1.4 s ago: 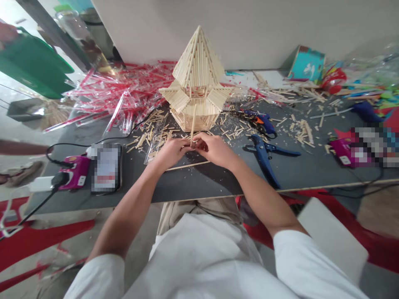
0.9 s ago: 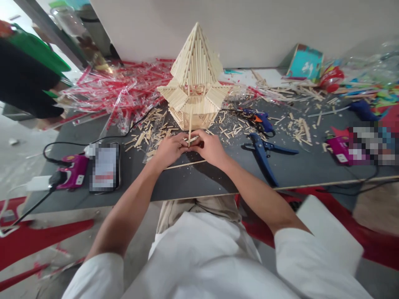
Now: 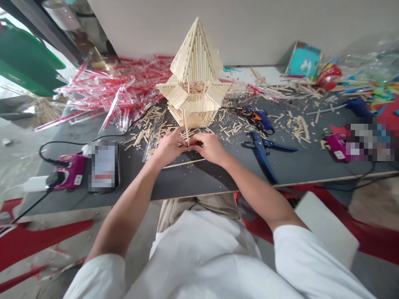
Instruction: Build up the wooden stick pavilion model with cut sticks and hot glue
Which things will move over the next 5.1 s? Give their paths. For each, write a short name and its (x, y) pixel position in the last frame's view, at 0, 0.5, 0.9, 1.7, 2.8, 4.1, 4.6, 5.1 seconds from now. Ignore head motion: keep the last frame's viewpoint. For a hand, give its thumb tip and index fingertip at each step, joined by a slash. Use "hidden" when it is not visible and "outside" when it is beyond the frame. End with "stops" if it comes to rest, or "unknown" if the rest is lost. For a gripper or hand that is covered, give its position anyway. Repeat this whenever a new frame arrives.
long wooden stick: (186, 127) (187, 126) (189, 127) (190, 129) (195, 110) (229, 111) (234, 107) (212, 100)
left hand: (191, 148)/(189, 135) (191, 148)/(188, 147) (191, 148)/(191, 131) (192, 148)/(190, 130) (195, 145)/(190, 135) (198, 152)/(195, 161) (197, 150)/(197, 159) (198, 140)/(197, 150)
right hand: (190, 148)/(188, 147) (189, 147)/(191, 144) (191, 147)/(191, 147) (190, 148)/(190, 148) (193, 141)/(193, 143) (199, 154)/(197, 148) (196, 152)/(197, 147) (193, 141)/(196, 139)

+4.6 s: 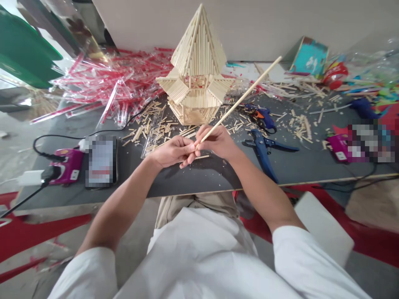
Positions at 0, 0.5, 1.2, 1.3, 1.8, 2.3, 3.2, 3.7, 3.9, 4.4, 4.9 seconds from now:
blue-handled cutters: (263, 149) (263, 149) (263, 149) (263, 149) (263, 149) (266, 155) (213, 152) (211, 152) (211, 150) (210, 154) (249, 150)
long wooden stick: (237, 103) (214, 95) (213, 96) (214, 96) (221, 109) (228, 115) (222, 117) (217, 124) (216, 125) (216, 127) (213, 122)
left hand: (197, 148)/(197, 157) (198, 137)/(197, 147) (200, 141)/(199, 148) (199, 141)/(199, 149) (200, 144)/(199, 151) (199, 146)/(196, 155) (196, 146)/(193, 157) (197, 149)/(193, 158) (198, 147)/(194, 156) (198, 148)/(194, 158) (193, 140)/(192, 149)
right hand: (197, 149)/(198, 144) (194, 138)/(197, 136) (194, 138)/(198, 138) (194, 138)/(197, 138) (251, 149)/(260, 136) (269, 161)/(277, 153) (215, 154)/(221, 166) (213, 154)/(222, 168) (212, 153)/(222, 169) (213, 155)/(222, 170) (248, 154)/(256, 161)

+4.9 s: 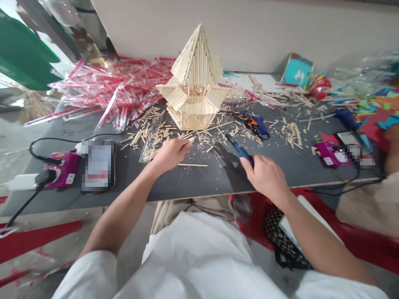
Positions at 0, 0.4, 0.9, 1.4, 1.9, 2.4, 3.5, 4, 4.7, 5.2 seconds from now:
blue-handled cutters: (244, 154) (268, 156) stops
long wooden stick: (209, 128) (209, 128) (209, 128) (206, 131) (202, 137) (215, 123) (212, 123) (211, 124) (210, 124) (213, 123)
short wooden stick piece: hidden (193, 141) hidden hidden hidden hidden (201, 145) stops
left hand: (191, 145)/(190, 153) (192, 142)/(196, 149) (190, 145)/(187, 148) (188, 144)/(190, 141) (185, 141)/(188, 141) (193, 138)/(192, 147) (200, 148)/(204, 157) (201, 149)/(205, 158) (201, 149)/(205, 159) (202, 148)/(202, 160)
right hand: (243, 159)/(251, 166) (265, 163)/(285, 157) (227, 135)/(223, 133) (215, 129)/(212, 132) (208, 136)/(206, 136) (224, 121)/(230, 103) (204, 133)/(204, 140) stops

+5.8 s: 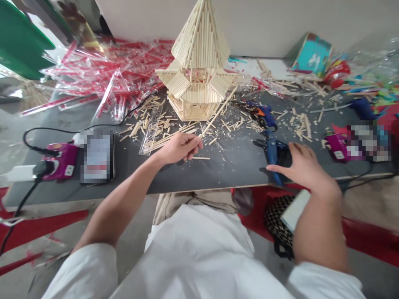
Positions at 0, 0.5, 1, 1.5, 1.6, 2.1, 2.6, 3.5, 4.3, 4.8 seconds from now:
blue-handled cutters: (274, 153) (271, 156) (222, 149) (216, 149) (215, 149) (213, 147) (216, 149) (270, 146) (278, 148) (278, 148)
long wooden stick: (218, 113) (211, 115) (221, 114) (219, 118) (218, 118) (220, 120) (223, 116) (223, 116) (206, 121) (218, 110)
left hand: (200, 140)/(199, 150) (195, 138)/(194, 147) (197, 141)/(194, 150) (197, 141)/(191, 150) (197, 141)/(191, 150) (197, 140)/(192, 146) (193, 140)/(188, 147) (188, 133)/(187, 137) (191, 131)/(192, 134) (195, 135)/(197, 142)
right hand: (267, 162)/(290, 141) (273, 163)/(272, 170) (223, 155)/(231, 166) (215, 155)/(218, 163) (214, 154)/(218, 163) (212, 153)/(219, 163) (218, 158)/(226, 167) (258, 147)/(265, 139) (213, 125)/(206, 127) (209, 126)/(210, 121)

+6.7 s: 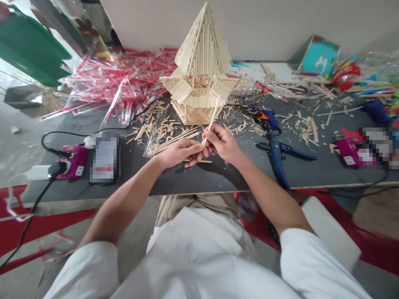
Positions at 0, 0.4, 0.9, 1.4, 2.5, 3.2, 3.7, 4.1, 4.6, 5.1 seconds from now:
blue-handled cutters: (278, 153) (278, 153) (279, 158) (227, 157) (211, 150) (225, 149) (278, 153) (282, 152) (284, 156) (284, 156)
long wooden stick: (211, 121) (218, 126) (208, 120) (216, 123) (215, 124) hidden hidden hidden (235, 115) (252, 100)
short wooden stick piece: (204, 142) hidden hidden hidden hidden hidden (196, 137) hidden hidden hidden
left hand: (205, 146)/(205, 158) (200, 148)/(199, 155) (193, 139)/(193, 145) (196, 143)/(194, 147) (198, 144)/(194, 148) (200, 145)/(200, 152) (195, 136)/(198, 147) (191, 138)/(188, 145) (191, 144)/(190, 147) (193, 134)/(189, 143)
right hand: (207, 133)/(205, 138) (251, 144)/(252, 138) (274, 165)/(286, 153) (233, 161)/(236, 169) (210, 152)/(222, 162) (227, 154)/(235, 165) (272, 159)/(289, 157) (276, 158)/(299, 149) (241, 118)/(241, 118) (249, 112)/(248, 114)

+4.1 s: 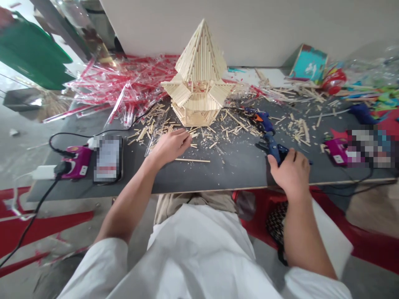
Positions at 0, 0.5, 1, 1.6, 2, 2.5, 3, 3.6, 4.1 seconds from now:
blue-handled cutters: (274, 151) (275, 155) (275, 155) (275, 155) (275, 155) (275, 155) (275, 155) (260, 159) (215, 155)
long wooden stick: hidden (231, 118) (246, 103) (211, 128) (210, 131) (210, 132) (204, 132) (205, 129) (212, 132)
left hand: (190, 139)/(187, 146) (191, 145)/(189, 148) (192, 135)/(188, 144) (201, 147)/(200, 154) (203, 149)/(206, 157) (204, 150)/(204, 160) (200, 146)/(199, 156) (199, 147)/(198, 154) (199, 150)/(198, 158)
right hand: (270, 157)/(291, 149) (236, 120)/(237, 121) (243, 115)/(243, 117) (206, 135)/(208, 136) (209, 134)/(209, 137) (207, 135)/(208, 137) (264, 154)/(285, 134) (262, 166)/(263, 169) (221, 159)/(227, 169)

